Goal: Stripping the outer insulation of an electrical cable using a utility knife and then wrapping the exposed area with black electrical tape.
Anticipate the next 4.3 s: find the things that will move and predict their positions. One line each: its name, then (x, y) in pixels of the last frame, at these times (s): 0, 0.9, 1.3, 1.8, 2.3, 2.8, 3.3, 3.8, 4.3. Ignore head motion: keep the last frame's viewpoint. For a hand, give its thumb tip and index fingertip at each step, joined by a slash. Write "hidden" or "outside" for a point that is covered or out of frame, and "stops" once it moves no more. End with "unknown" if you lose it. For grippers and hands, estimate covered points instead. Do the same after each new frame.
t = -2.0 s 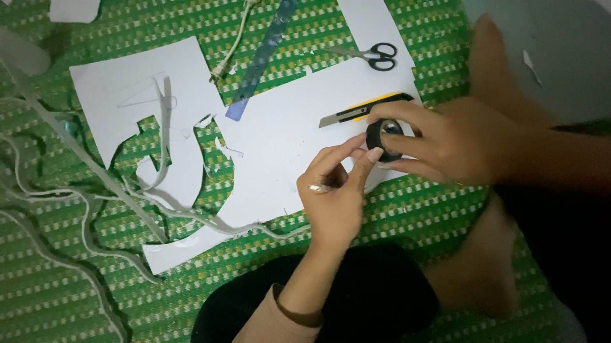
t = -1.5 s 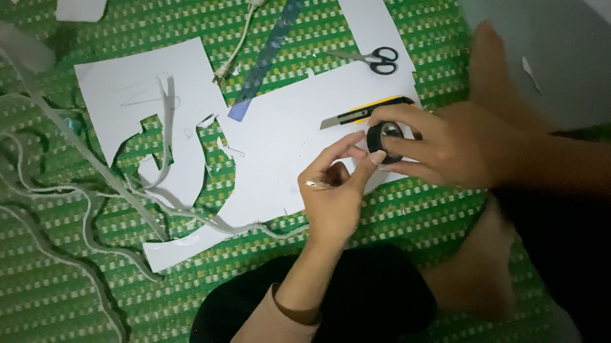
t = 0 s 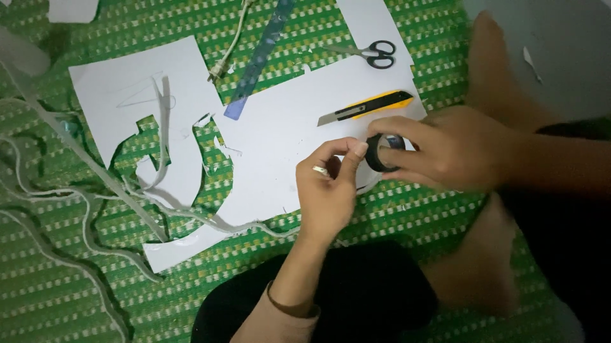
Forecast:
left hand: (361, 151)/(364, 149) (360, 151)/(365, 152) (365, 148)/(363, 131) (362, 146)/(360, 136) (361, 149)/(359, 141) (361, 149)/(358, 143) (359, 152)/(359, 152) (360, 147)/(358, 143) (361, 148)/(359, 147)

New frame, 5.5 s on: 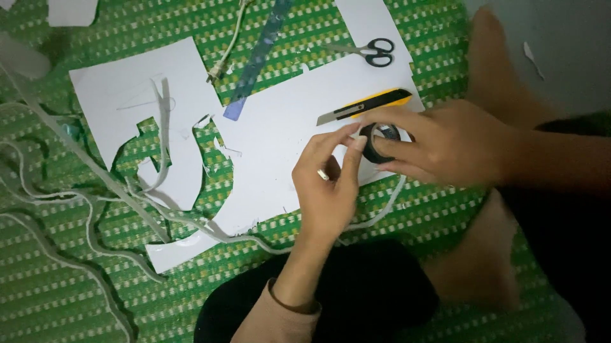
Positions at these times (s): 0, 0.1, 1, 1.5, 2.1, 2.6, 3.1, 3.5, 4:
left hand: (360, 145)/(360, 127) (363, 146)/(361, 131) (362, 149)/(361, 145) (366, 145)/(362, 134) (361, 146)/(361, 143) (358, 145)/(364, 148) (354, 150)/(363, 149) (357, 142)/(352, 129) (358, 142)/(359, 140)

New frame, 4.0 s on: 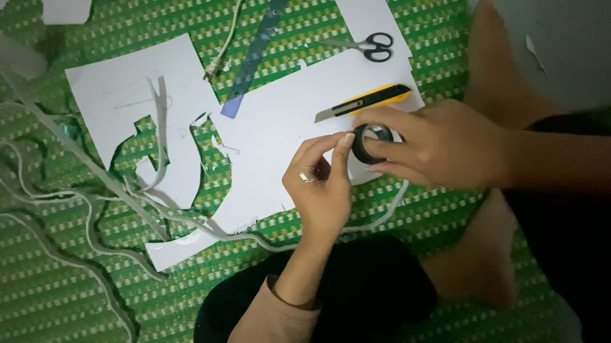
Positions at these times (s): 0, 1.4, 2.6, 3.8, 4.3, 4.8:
left hand: (349, 140)/(350, 138) (344, 146)/(340, 136) (346, 147)/(346, 143) (354, 141)/(352, 135) (348, 146)/(347, 141) (349, 155)/(344, 136)
right hand: (383, 160)/(383, 148) (377, 169)/(365, 147) (377, 168)/(381, 150) (378, 172)/(374, 146) (376, 173)/(372, 151) (374, 173)/(372, 154)

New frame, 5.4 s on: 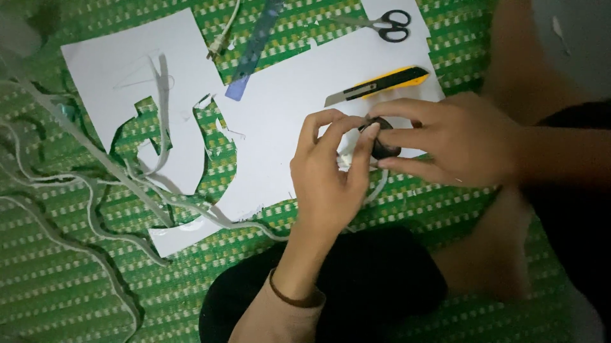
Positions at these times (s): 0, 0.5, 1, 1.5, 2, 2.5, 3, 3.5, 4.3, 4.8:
left hand: (372, 134)/(364, 122) (364, 133)/(362, 129) (355, 145)/(354, 132) (352, 137)/(349, 129) (372, 130)/(369, 122) (369, 132)/(368, 130) (355, 141)/(355, 129) (356, 144)/(354, 129) (285, 134)/(319, 87) (337, 125)/(347, 123)
right hand: (391, 163)/(386, 141) (390, 163)/(398, 147) (388, 167)/(385, 149) (391, 169)/(380, 148) (395, 164)/(393, 144) (393, 167)/(395, 145) (386, 167)/(383, 147) (386, 172)/(377, 160) (394, 159)/(381, 137) (398, 171)/(383, 151)

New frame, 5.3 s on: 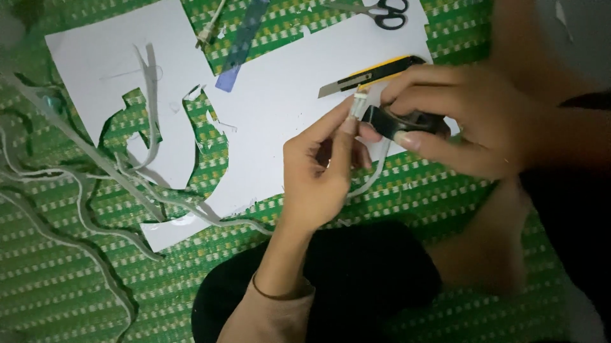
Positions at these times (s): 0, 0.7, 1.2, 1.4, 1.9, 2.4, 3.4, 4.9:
black electrical tape roll: (403, 123) (402, 121) (401, 121) (400, 124) (393, 129) (393, 127) (389, 131) (387, 118)
left hand: (351, 127)/(362, 96) (363, 134)/(374, 102) (369, 132)/(370, 103) (368, 126)/(370, 107) (352, 117)/(370, 130) (335, 113)/(352, 128) (354, 119)/(360, 123) (356, 131)/(344, 118)
right hand: (414, 144)/(395, 122) (412, 142)/(397, 118) (407, 148)/(394, 121) (406, 152)/(394, 125) (406, 156)/(391, 126) (406, 154)/(392, 123) (408, 162)/(406, 150) (405, 149)/(405, 137)

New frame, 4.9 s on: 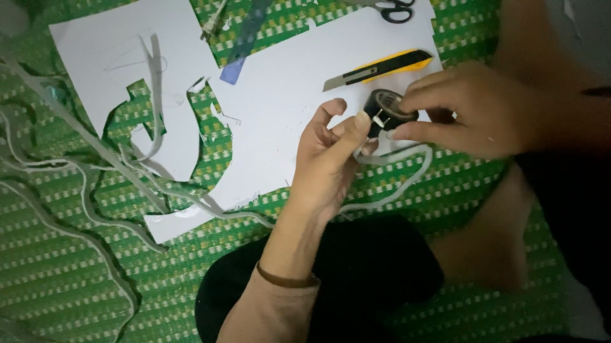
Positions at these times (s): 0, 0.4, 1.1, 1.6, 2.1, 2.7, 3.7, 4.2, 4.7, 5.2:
black electrical tape roll: (390, 110) (389, 107) (377, 107) (352, 100) (380, 110) (394, 91) (392, 99) (390, 106) (395, 97) (393, 94)
left hand: (359, 122)/(346, 110) (363, 120)/(358, 111) (386, 134)/(388, 96) (387, 127)/(347, 67) (393, 145)/(360, 78) (410, 144)/(368, 114) (414, 146)/(400, 153) (410, 147)/(393, 158) (409, 145)/(395, 136) (408, 142)/(399, 134)
right hand: (408, 142)/(407, 130) (408, 141)/(410, 128) (411, 137)/(383, 104) (428, 144)/(401, 126) (393, 143)/(373, 82) (409, 107)/(395, 67) (411, 131)/(400, 70) (403, 131)/(394, 70) (406, 131)/(400, 67) (403, 113)/(414, 65)

